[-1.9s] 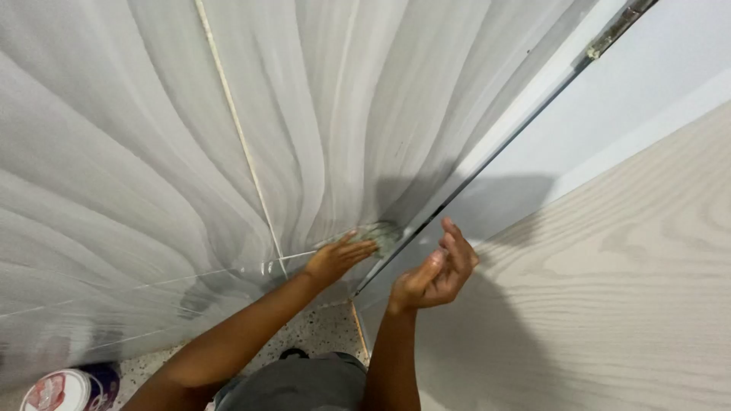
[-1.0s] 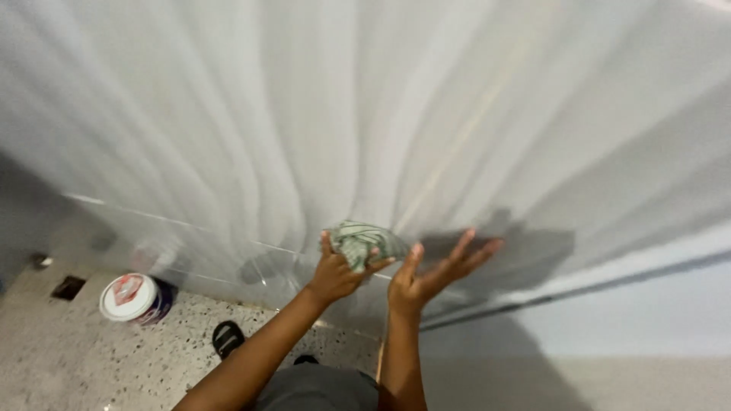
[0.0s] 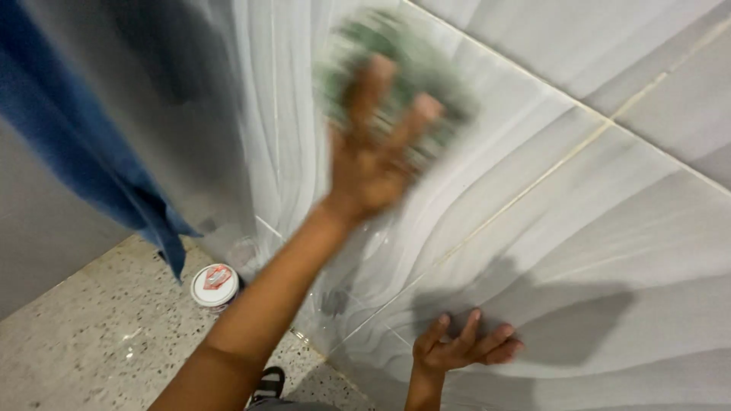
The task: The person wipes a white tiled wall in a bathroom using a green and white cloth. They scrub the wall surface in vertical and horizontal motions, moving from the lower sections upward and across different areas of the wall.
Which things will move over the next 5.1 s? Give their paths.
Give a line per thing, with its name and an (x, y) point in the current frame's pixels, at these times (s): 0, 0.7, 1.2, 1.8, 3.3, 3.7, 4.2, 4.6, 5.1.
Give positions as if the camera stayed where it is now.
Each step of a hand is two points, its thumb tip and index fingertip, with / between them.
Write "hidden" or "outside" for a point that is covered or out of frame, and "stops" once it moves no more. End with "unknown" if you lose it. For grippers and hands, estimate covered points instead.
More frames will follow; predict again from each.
green and white checked cloth: (391, 86) (374, 38) (438, 244) (359, 277) (367, 229) (383, 212) (347, 221) (690, 342) (561, 392)
left hand: (430, 124)/(439, 106) (407, 97)/(414, 54) (435, 222)/(476, 257) (354, 284)/(348, 280) (346, 284)/(369, 237) (270, 228)/(281, 209) (286, 224)/(286, 199) (331, 238)/(333, 216) (377, 272)/(369, 225)
right hand: (447, 318)/(476, 310) (456, 308)/(481, 306) (446, 305)/(486, 311) (442, 308)/(484, 315) (345, 296)/(354, 276) (386, 206)/(391, 207) (307, 221)/(310, 208) (652, 319)/(664, 312) (547, 377)/(585, 391)

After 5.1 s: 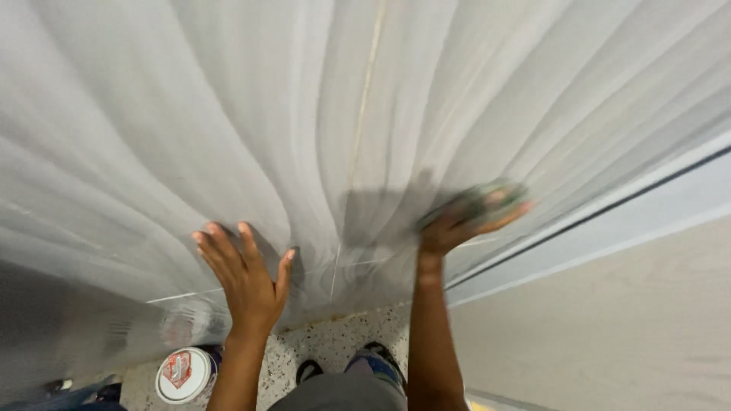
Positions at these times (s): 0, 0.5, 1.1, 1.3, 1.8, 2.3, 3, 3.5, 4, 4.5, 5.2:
green and white checked cloth: (480, 205) (399, 226) (393, 221) (564, 179) (414, 213) (596, 110) (521, 187) outside (665, 146) (512, 220) (577, 201)
left hand: (291, 249)/(243, 221) (298, 243)/(240, 229) (294, 245)/(231, 253) (329, 245)/(279, 242) (355, 252)/(325, 242) (422, 240)/(418, 218) (450, 222)/(419, 207) (452, 221)/(420, 205) (463, 227)/(423, 203) (457, 222)/(421, 204) (443, 224)/(417, 205)
right hand: (465, 203)/(492, 191) (367, 244)/(383, 229) (364, 228)/(374, 218) (524, 182)/(591, 181) (379, 227)/(388, 218) (558, 129)/(619, 152) (490, 189)/(503, 189) (671, 110)/outside (609, 157)/(662, 146) (490, 229)/(505, 222) (544, 208)/(596, 214)

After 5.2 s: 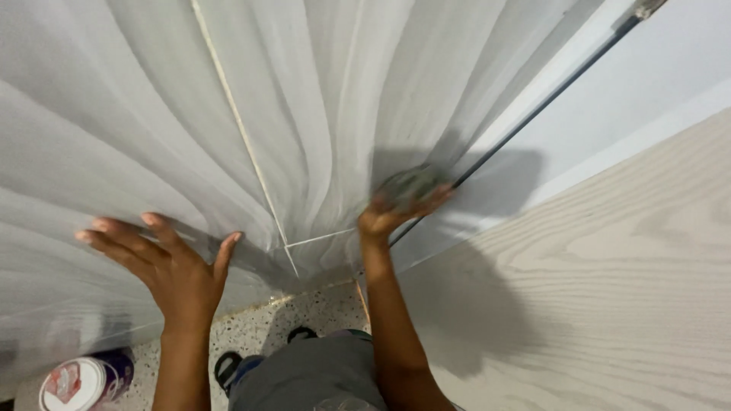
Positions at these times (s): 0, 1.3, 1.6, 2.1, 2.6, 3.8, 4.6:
green and white checked cloth: (409, 188) outside (242, 212) (132, 197) (200, 14) outside outside
left hand: (246, 228)/(153, 219) (245, 229)/(154, 216) (201, 243)/(72, 258) (111, 288)/(41, 268) (33, 327)/outside outside outside
right hand: (381, 197)/(422, 206) (411, 72)/outside (221, 219)/(198, 230) (127, 210)/(70, 224) (156, 88)/(153, 41) outside outside

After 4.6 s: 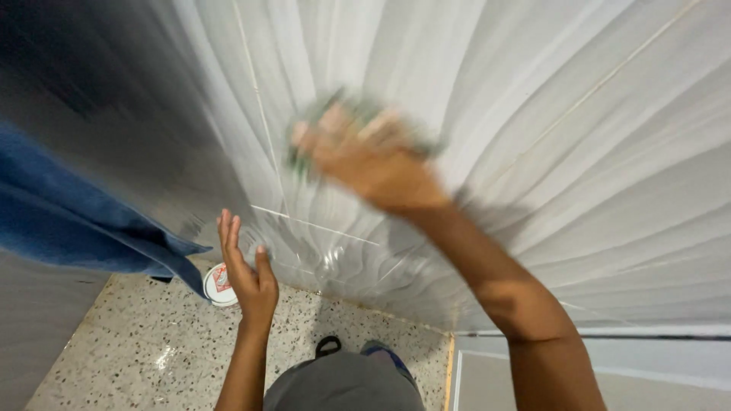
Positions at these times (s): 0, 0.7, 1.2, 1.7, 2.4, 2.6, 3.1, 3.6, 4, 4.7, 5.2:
green and white checked cloth: (354, 135) (446, 193) (419, 224) outside outside (564, 242) outside outside (725, 302) (725, 285) outside
left hand: (259, 245)/(239, 217) (357, 183)/(340, 141) (356, 173)/(334, 139) (353, 178)/(333, 144) (354, 173)/(337, 139) (353, 174)/(334, 139) (354, 171)/(347, 150) (497, 246)/(504, 220) (513, 249)/(521, 217) (511, 258)/(517, 229) (470, 259)/(486, 233)
right hand: (335, 153)/(319, 141) (434, 200)/(437, 198) (403, 231)/(428, 235) (686, 240)/outside outside (551, 239)/(564, 244) outside (721, 207)/outside (693, 293)/outside (675, 275)/outside (715, 204)/outside

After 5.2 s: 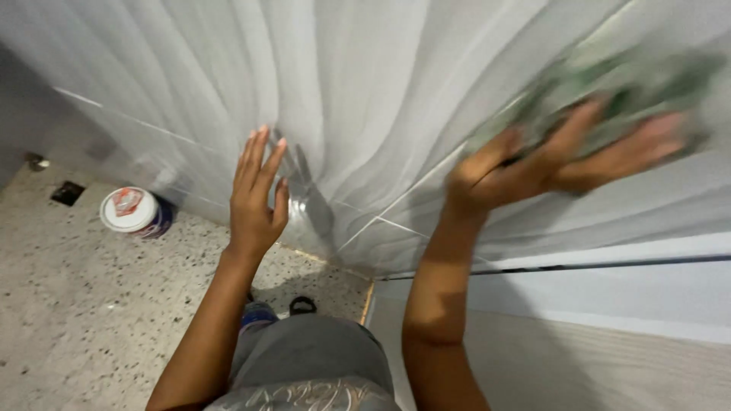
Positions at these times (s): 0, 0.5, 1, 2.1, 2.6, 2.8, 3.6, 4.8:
green and white checked cloth: (605, 108) (341, 178) (235, 120) (454, 128) (80, 50) (223, 117) (189, 58) outside
left hand: (280, 176)/(283, 145) (214, 140)/(233, 122) (175, 177)/(181, 158) (470, 189)/(474, 153) (108, 44)/(64, 33) (260, 127)/(226, 113) (245, 74)/(200, 41) outside
right hand: (511, 126)/(568, 112) (329, 186)/(316, 178) (243, 134)/(204, 115) (451, 178)/(477, 170) (427, 195)/(449, 182) (420, 198)/(443, 185) stops

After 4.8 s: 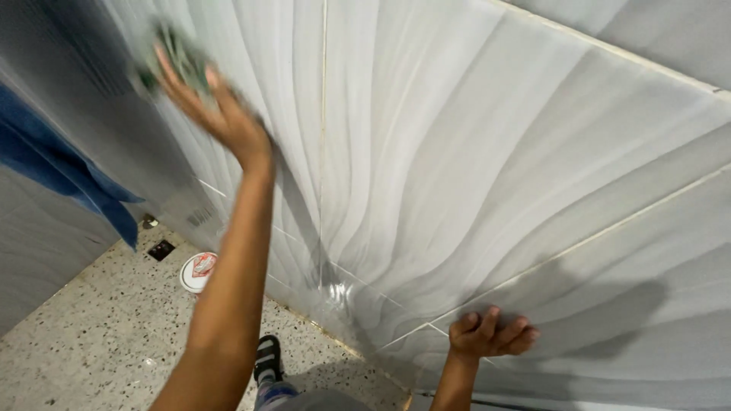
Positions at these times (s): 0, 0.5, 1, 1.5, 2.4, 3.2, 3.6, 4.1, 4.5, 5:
green and white checked cloth: (180, 66) (297, 10) (256, 169) outside (176, 42) (267, 72) (449, 291) (368, 199) (611, 295) (559, 315)
left hand: (220, 77)/(173, 60) (310, 37)/(300, 13) (287, 175)/(250, 155) (153, 4)/outside (207, 67)/(179, 40) (322, 120)/(289, 94) (459, 317)/(482, 321) (409, 216)/(380, 190) (608, 325)/(631, 331) (536, 335)/(589, 346)
right hand: (471, 319)/(495, 308) (472, 321)/(495, 311) (474, 319)/(496, 309) (475, 318)/(493, 307) (476, 316)/(494, 306) (472, 316)/(489, 304) (489, 354)/(535, 366) (533, 378)/(577, 381) (533, 390)/(576, 399) (557, 410)/(582, 402)

